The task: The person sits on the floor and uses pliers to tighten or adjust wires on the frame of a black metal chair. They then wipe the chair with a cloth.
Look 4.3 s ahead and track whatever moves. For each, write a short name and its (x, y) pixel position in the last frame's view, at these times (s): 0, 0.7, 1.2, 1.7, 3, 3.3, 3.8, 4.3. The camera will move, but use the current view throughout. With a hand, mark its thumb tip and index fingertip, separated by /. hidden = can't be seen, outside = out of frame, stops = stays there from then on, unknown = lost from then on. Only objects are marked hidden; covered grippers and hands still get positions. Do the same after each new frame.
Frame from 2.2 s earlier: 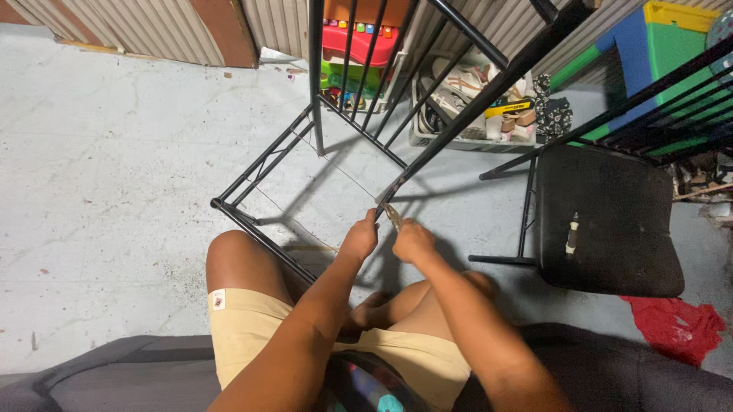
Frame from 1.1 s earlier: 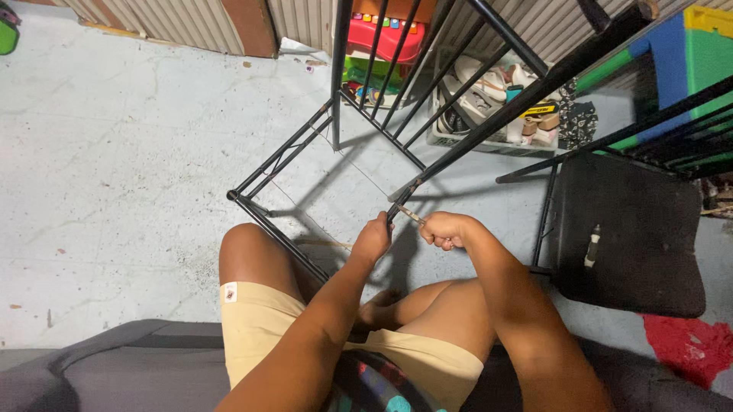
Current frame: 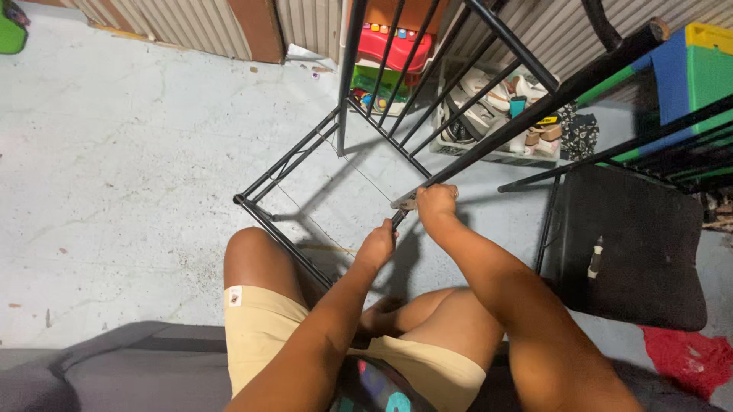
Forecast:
black metal chair frame without seat: (386, 135) (384, 133) (396, 137) (405, 131) (367, 199) (358, 196) (353, 203) (322, 177)
metal pliers: (413, 204) (427, 218) (389, 259) (410, 259) (437, 158) (417, 213) (395, 212) (389, 217)
left hand: (396, 231)/(390, 229) (397, 234)/(387, 223) (359, 43)/(325, 10) outside (321, 286)/(330, 258) (314, 233)/(328, 211) (339, 129)/(349, 155) (303, 90)/(314, 115)
right hand: (430, 204)/(430, 200) (445, 220)/(453, 199) (375, 275)/(370, 267) (398, 261)/(394, 260) (432, 160)/(435, 160) (410, 218)/(406, 222) (391, 221)/(392, 217) (389, 229)/(392, 228)

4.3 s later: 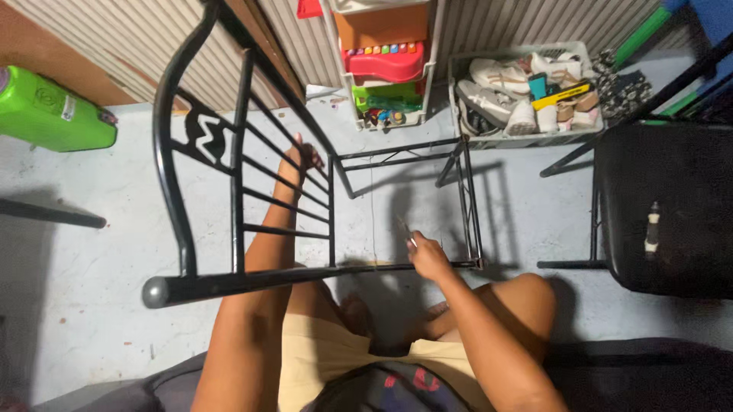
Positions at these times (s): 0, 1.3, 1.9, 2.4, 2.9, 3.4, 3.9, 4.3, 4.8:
metal pliers: (409, 235) (390, 190) (383, 183) (380, 180) (379, 182) (378, 168) (393, 187) (377, 189) (374, 181)
left hand: (298, 136)/(315, 156) (383, 238)/(377, 241) (383, 238)/(375, 238) (383, 238)/(376, 238) (384, 238)/(376, 239) (382, 238)/(372, 230) (381, 236)/(371, 226) (382, 239)/(372, 232) (384, 235)/(377, 235)
right hand: (410, 247)/(414, 245) (389, 194)/(383, 200) (384, 189)/(384, 194) (380, 186)/(380, 191) (378, 178)/(375, 196) (377, 181)/(383, 175) (390, 191)/(388, 192) (374, 192)/(367, 195) (374, 182)/(364, 190)

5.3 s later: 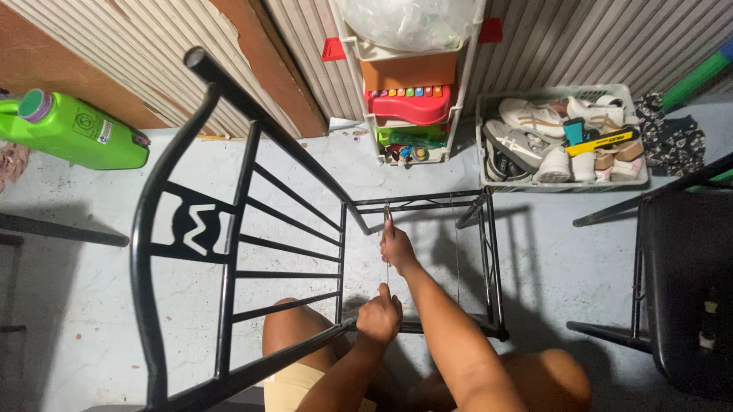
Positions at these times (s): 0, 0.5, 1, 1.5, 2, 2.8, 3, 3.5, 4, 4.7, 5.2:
metal pliers: (388, 220) (394, 216) (406, 232) (390, 236) (389, 234) (388, 232) (389, 229) (394, 230) (394, 224) (397, 214) (403, 218)
right hand: (385, 222)/(381, 242) (396, 226)/(406, 220) (404, 233)/(396, 242) (391, 227)/(381, 247) (394, 225)/(378, 242) (387, 229)/(376, 239) (387, 231)/(381, 240) (390, 231)/(386, 237) (391, 231)/(390, 235) (396, 226)/(405, 225) (393, 231)/(393, 226)

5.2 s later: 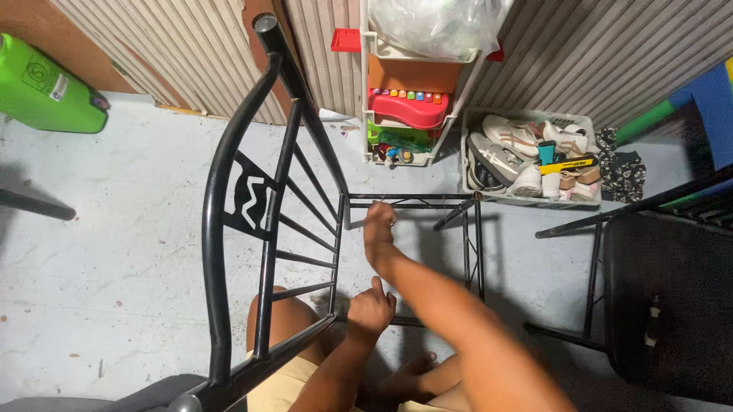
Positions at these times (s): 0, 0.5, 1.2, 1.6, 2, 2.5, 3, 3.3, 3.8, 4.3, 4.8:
metal pliers: (393, 214) (396, 219) (386, 219) (386, 209) (383, 207) (389, 214) (383, 223) (383, 221) (380, 216) (378, 201) (394, 224)
left hand: (387, 290)/(374, 284) (386, 287)/(374, 280) (386, 285)/(375, 271) (384, 286)/(374, 278) (384, 286)/(373, 282) (385, 285)/(373, 273) (387, 284)/(374, 271) (390, 289)/(377, 285) (388, 287)/(375, 280) (382, 283)/(369, 269) (384, 285)/(371, 274)
right hand: (385, 225)/(385, 220) (401, 230)/(398, 230) (386, 227)/(383, 223) (390, 220)/(393, 217) (385, 220)/(391, 213) (391, 231)/(392, 220) (386, 227)/(373, 222) (384, 225)/(372, 221) (383, 215)/(376, 232) (384, 212)/(390, 211) (390, 233)/(389, 233)

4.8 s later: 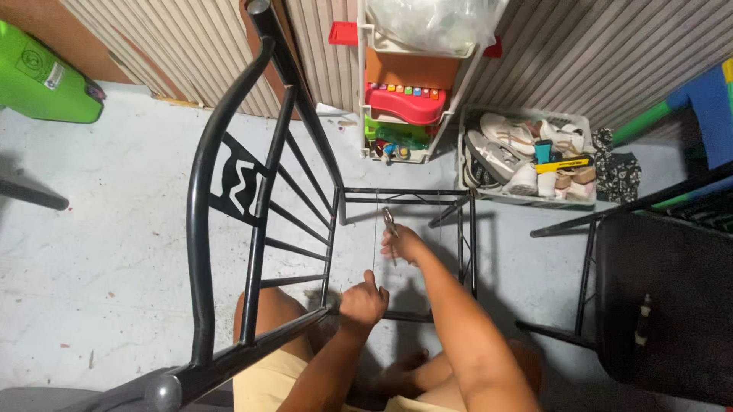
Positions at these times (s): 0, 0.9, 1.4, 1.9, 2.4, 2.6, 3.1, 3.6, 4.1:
metal pliers: (391, 228) (381, 225) (380, 224) (382, 224) (383, 217) (384, 212) (395, 236) (378, 222) (368, 221)
right hand: (387, 237)/(385, 236) (383, 229)/(368, 225) (380, 227)/(367, 224) (379, 223)/(373, 232) (379, 222)/(387, 226) (379, 223)/(392, 225) (389, 233)/(386, 237) (381, 223)/(367, 226) (372, 219)/(357, 218)

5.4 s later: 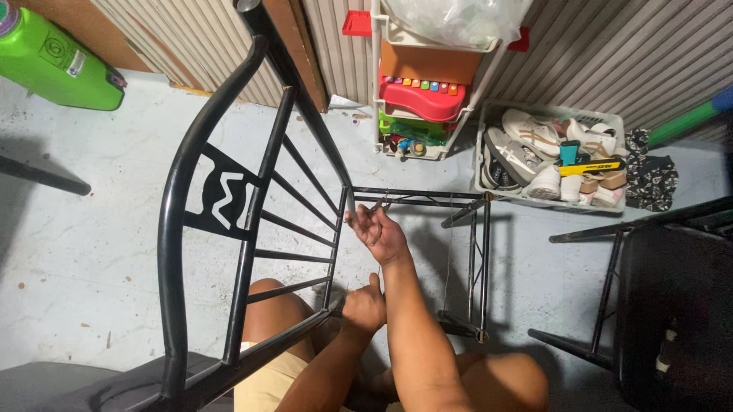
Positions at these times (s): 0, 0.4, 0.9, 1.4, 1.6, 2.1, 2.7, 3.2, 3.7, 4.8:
black metal chair frame without seat: (336, 245) (334, 245) (333, 246) (340, 249) (336, 249) (342, 254) (340, 248) (340, 246) (343, 239) (365, 216)
metal pliers: (371, 211) (372, 214) (384, 218) (379, 232) (435, 265) (479, 317) (474, 321) (474, 317) (470, 320) (375, 354)
left hand: (376, 284)/(368, 273) (380, 288)/(369, 270) (381, 290)/(371, 282) (385, 292)/(374, 280) (382, 292)/(371, 274) (374, 320)/(370, 305) (365, 312)/(359, 307) (348, 301)/(355, 288) (354, 296)/(362, 295) (323, 252)/(329, 249)
right hand: (381, 208)/(363, 208) (387, 205)/(369, 211) (381, 208)/(378, 226) (383, 230)/(365, 234) (430, 267)/(417, 267) (469, 318)/(463, 315) (466, 322)/(461, 316) (463, 323)/(459, 315) (460, 322)/(459, 315) (374, 360)/(370, 351)

